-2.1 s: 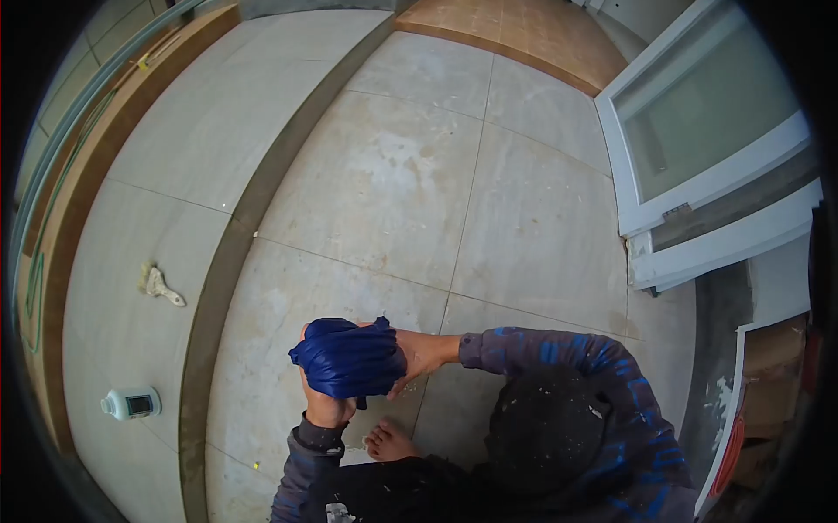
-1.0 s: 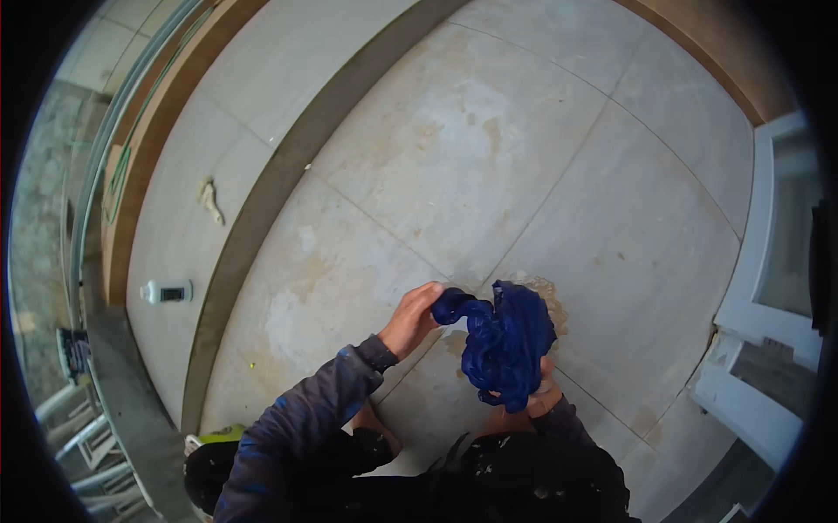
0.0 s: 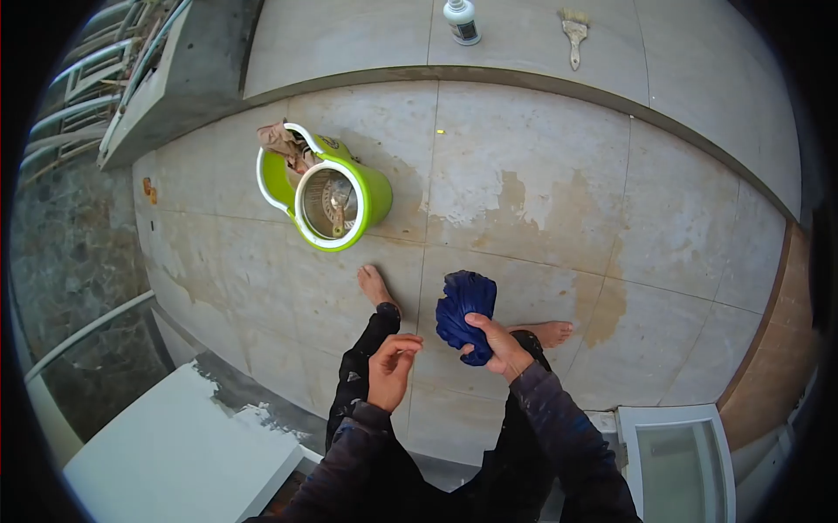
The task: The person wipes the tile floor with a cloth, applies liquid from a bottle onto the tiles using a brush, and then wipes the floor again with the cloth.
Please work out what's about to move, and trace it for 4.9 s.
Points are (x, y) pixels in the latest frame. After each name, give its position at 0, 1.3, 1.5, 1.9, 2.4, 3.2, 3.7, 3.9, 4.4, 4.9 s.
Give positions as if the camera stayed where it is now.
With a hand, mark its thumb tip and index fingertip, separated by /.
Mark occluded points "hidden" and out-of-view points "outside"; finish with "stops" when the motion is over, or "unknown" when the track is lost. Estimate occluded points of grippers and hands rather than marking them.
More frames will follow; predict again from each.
blue cloth: (465, 311) (279, 232) (237, 237) (198, 261) (279, 250) (154, 316) (244, 280) (274, 272) (398, 200) (499, 102)
left hand: (416, 352)/(422, 340) (288, 204)/(286, 198) (207, 193)/(254, 187) (198, 230)/(205, 221) (288, 220)/(285, 212) (112, 288)/(130, 271) (250, 259)/(245, 255) (281, 245)/(279, 239) (391, 176)/(395, 161) (484, 86)/(484, 81)
right hand: (466, 314)/(455, 309) (248, 255)/(289, 219) (213, 268)/(232, 256) (186, 284)/(196, 284) (256, 255)/(286, 254) (188, 298)/(208, 281) (213, 302)/(236, 305) (240, 282)/(265, 282) (548, 106)/(556, 103) (592, 48)/(600, 52)

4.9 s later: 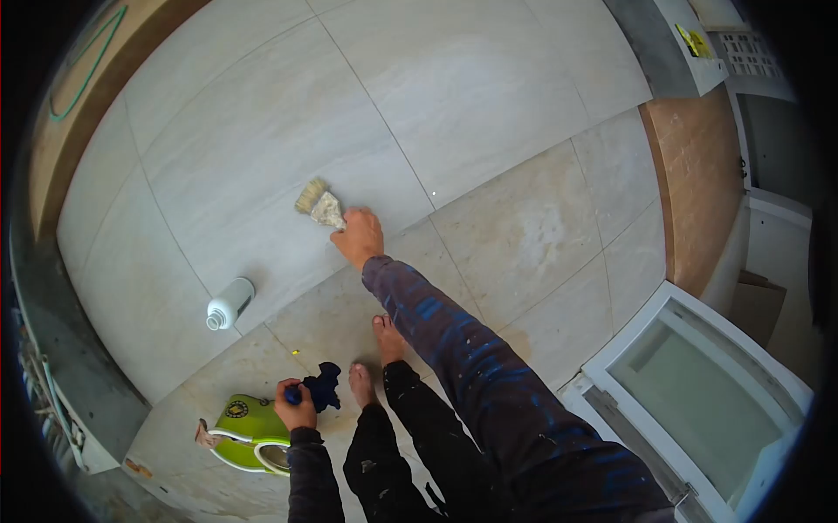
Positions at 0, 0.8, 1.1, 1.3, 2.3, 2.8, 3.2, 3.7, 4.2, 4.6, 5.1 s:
blue cloth: (321, 388) (461, 364) (503, 352) (523, 356) (549, 333) (551, 319) (569, 317) (573, 308) (579, 319) (570, 325) (513, 346)
worn white paintbrush: (326, 209) (631, 117) (632, 77) (601, 83) (600, 79) (608, 67) (589, 58) (584, 46) (605, 35) (590, 38) (556, 77)
left hand: (302, 384)/(298, 380) (439, 275)/(433, 277) (434, 212)/(423, 218) (431, 208)/(418, 216) (447, 194)/(436, 201) (445, 191)/(432, 198) (451, 184)/(435, 192) (447, 187)/(432, 194) (444, 191)/(428, 200) (441, 214)/(428, 207) (512, 347)/(486, 357)
right hand: (341, 230)/(350, 221) (662, 140)/(648, 134) (641, 91)/(639, 87) (610, 101)/(609, 94) (614, 101)/(610, 91) (612, 84)/(610, 77) (611, 84)/(606, 73) (606, 61)/(598, 49) (613, 51)/(610, 43) (599, 55)/(598, 44) (595, 148)/(591, 134)

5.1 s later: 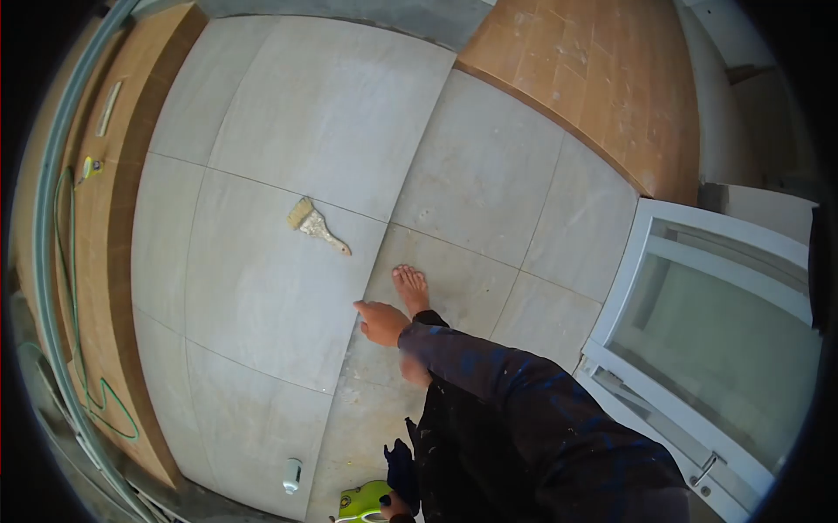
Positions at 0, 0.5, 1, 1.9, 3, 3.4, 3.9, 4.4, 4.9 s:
blue cloth: (401, 471) (472, 416) (631, 393) (597, 334) (528, 292) (548, 318) (520, 274) (526, 330) (555, 279)
left hand: (388, 481)/(385, 483) (468, 458)/(459, 459) (607, 416)/(607, 417) (580, 358)/(584, 351) (517, 321)/(521, 303) (545, 332)/(555, 317) (518, 297)/(513, 281) (519, 351)/(525, 335) (544, 310)/(553, 297)
right hand: (365, 325)/(357, 306) (484, 428)/(474, 414) (630, 408)/(636, 400) (607, 363)/(613, 357) (531, 294)/(543, 276) (569, 308)/(590, 300) (517, 252)/(528, 229) (555, 311)/(563, 305) (575, 250)/(594, 249)

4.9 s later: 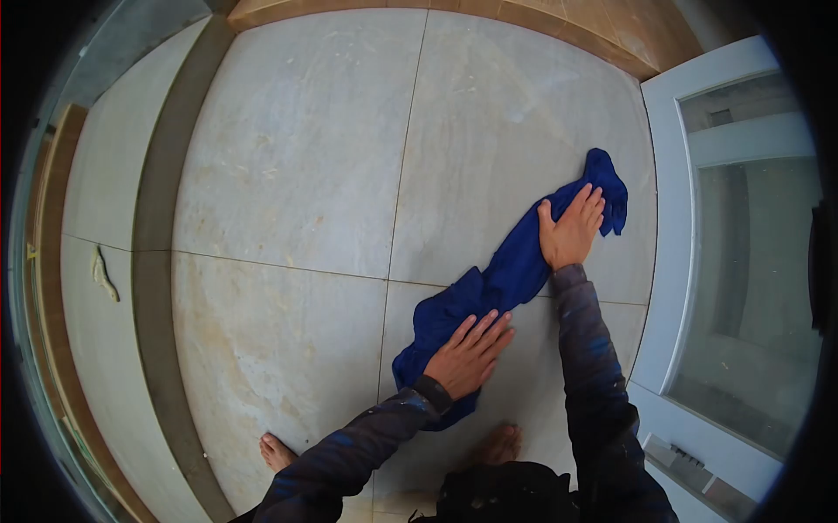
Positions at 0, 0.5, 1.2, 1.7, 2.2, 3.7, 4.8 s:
blue cloth: (504, 281) (364, 204) (542, 323) (537, 164) (565, 186) (434, 71) (457, 333)
left hand: (492, 359)/(508, 325) (406, 283)/(379, 244) (466, 436)/(486, 411) (351, 303)/(335, 270) (348, 304)/(330, 273) (262, 267)/(247, 253) (428, 343)/(446, 325)
right hand: (541, 201)/(588, 184) (341, 133)/(351, 85) (594, 294)/(629, 276) (513, 100)/(537, 73) (561, 196)/(581, 168) (413, 36)/(417, 19) (501, 379)/(528, 345)

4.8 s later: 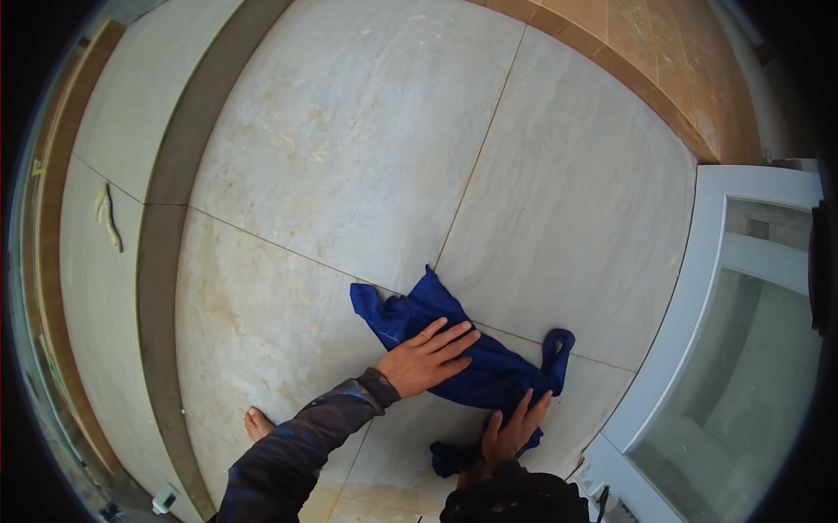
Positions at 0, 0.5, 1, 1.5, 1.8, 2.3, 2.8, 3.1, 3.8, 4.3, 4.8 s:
blue cloth: (471, 363) (397, 197) (295, 345) (439, 242) (410, 114) (296, 72) (223, 303) (228, 343) (342, 72) (269, 115) (210, 286)
left hand: (445, 370)/(466, 358) (382, 251)/(372, 216) (312, 377)/(293, 353) (432, 313)/(444, 271) (415, 163)/(411, 119) (322, 112)/(305, 83) (288, 376)/(258, 356) (324, 405)/(299, 382) (357, 151)/(341, 111) (324, 224)/(303, 195) (287, 400)/(264, 382)
right hand: (497, 412)/(530, 388) (393, 155)/(399, 104) (282, 332)/(263, 287) (464, 192)/(506, 163) (420, 58)/(434, 24) (290, 47)/(272, 30) (204, 323)/(182, 303) (204, 320)/(187, 283) (326, 19)/outside (250, 100)/(238, 75) (199, 263)/(176, 242)

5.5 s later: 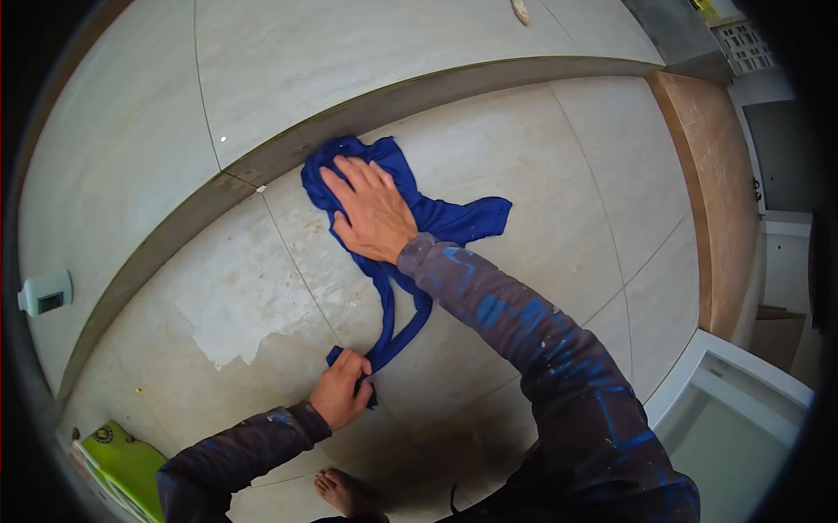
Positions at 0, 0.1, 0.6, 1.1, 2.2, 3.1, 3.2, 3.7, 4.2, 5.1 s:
blue cloth: (386, 216) (325, 260) (403, 367) (378, 331) (371, 455) outside outside (480, 517) (517, 448) (444, 511)
left hand: (364, 383)/(364, 370) (307, 404)/(306, 392) (236, 365)/(230, 356) (233, 330)/(228, 319) (239, 331)/(233, 320) outside outside outside (464, 495)/(484, 483) outside
right hand: (339, 217)/(327, 172) (265, 270)/(244, 231) (401, 379)/(408, 344) (335, 334)/(331, 293) (313, 471)/(305, 454) outside outside (493, 512)/(520, 512) (525, 449)/(553, 427) (493, 479)/(520, 474)

